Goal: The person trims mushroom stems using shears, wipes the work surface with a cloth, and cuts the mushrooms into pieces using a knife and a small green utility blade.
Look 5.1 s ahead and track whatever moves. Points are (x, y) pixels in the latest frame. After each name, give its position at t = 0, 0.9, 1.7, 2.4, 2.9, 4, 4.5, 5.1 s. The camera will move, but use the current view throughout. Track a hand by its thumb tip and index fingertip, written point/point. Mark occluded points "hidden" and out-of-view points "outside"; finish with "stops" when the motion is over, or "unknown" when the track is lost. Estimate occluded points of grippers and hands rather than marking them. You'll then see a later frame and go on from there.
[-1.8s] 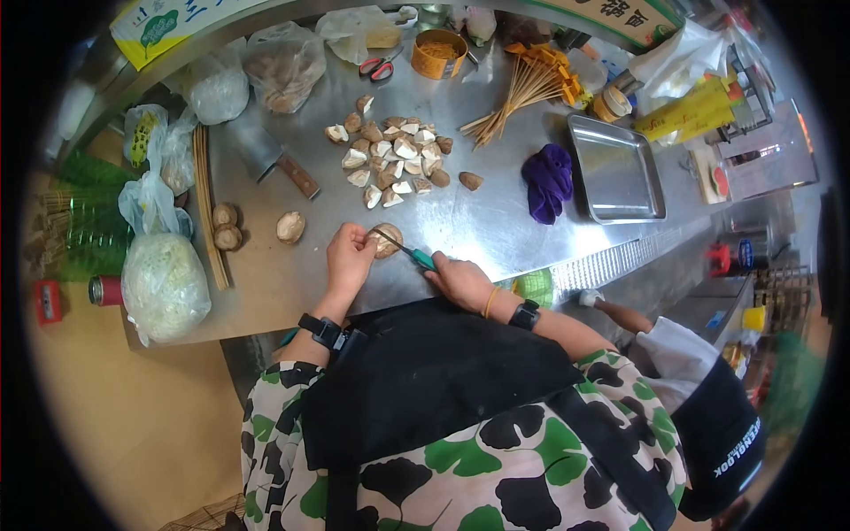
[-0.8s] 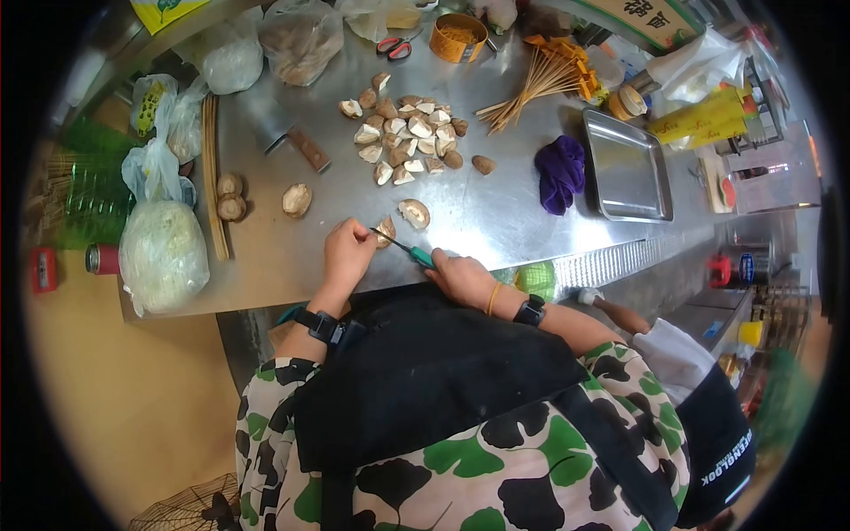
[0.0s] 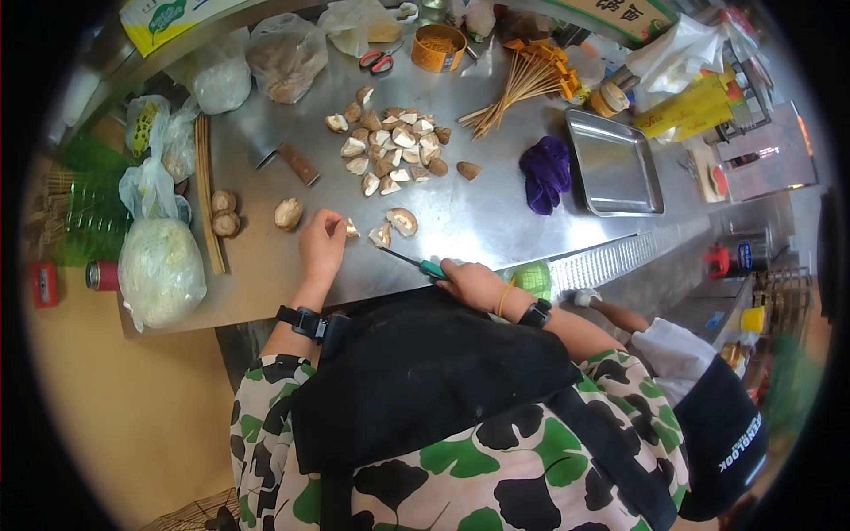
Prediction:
green-handled utility knife: (421, 264) (427, 230) (461, 213) (430, 211) (414, 236) (381, 248) (377, 256) (378, 264)
large shiitake mushroom: (381, 235) (395, 217) (418, 197) hidden hidden hidden hidden hidden
pale shiitake mushroom: (288, 214) (288, 214) (288, 214) (318, 210) (345, 232) (349, 239) (347, 259) (346, 256)
left hand: (346, 225)/(340, 222) (392, 233)/(384, 222) (402, 203)/(392, 193) (329, 206)/(319, 204) (358, 238)/(337, 220) (354, 255)/(333, 242) (341, 261)/(334, 260) (337, 261)/(334, 266)
right hand: (440, 281)/(450, 271) (444, 249)/(453, 243) (465, 237)/(477, 232) (443, 234)/(455, 227) (428, 255)/(439, 248) (401, 262)/(411, 254) (398, 274)/(408, 264) (398, 279)/(407, 270)

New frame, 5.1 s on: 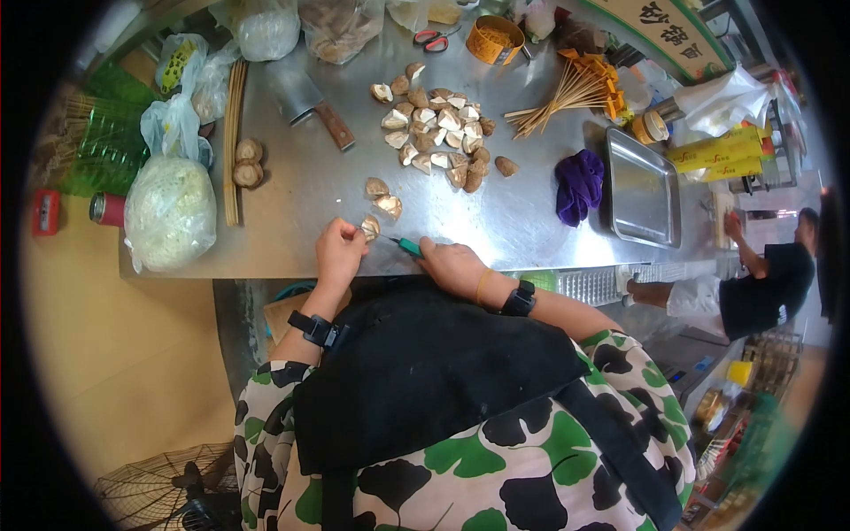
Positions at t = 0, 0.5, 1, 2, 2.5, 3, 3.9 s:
green-handled utility knife: (401, 243) (432, 241) (459, 219) (446, 217) (440, 216) (460, 212) (452, 195)
pale shiitake mushroom: (369, 228) (401, 203) (397, 213) (412, 195) (412, 197) (418, 190) hidden
left hand: (359, 232)/(355, 236) (367, 214)/(359, 206) (403, 211)/(395, 199) (407, 201)/(397, 178) (407, 203)/(393, 173) (410, 192)/(403, 170) (326, 160)/(321, 135)
right hand: (420, 262)/(430, 254) (448, 262)/(457, 253) (468, 244)/(479, 238) (461, 243)/(470, 235) (456, 240)/(464, 235) (469, 237)/(478, 232) (462, 220)/(475, 214)

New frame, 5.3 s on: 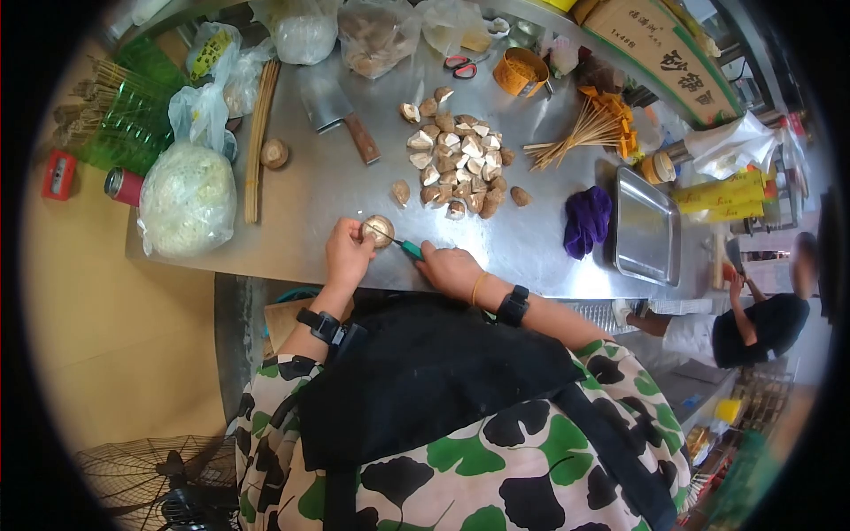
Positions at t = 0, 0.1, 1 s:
left hand: (370, 235)/(362, 228) (371, 235)/(363, 227) (362, 241)/(354, 245)

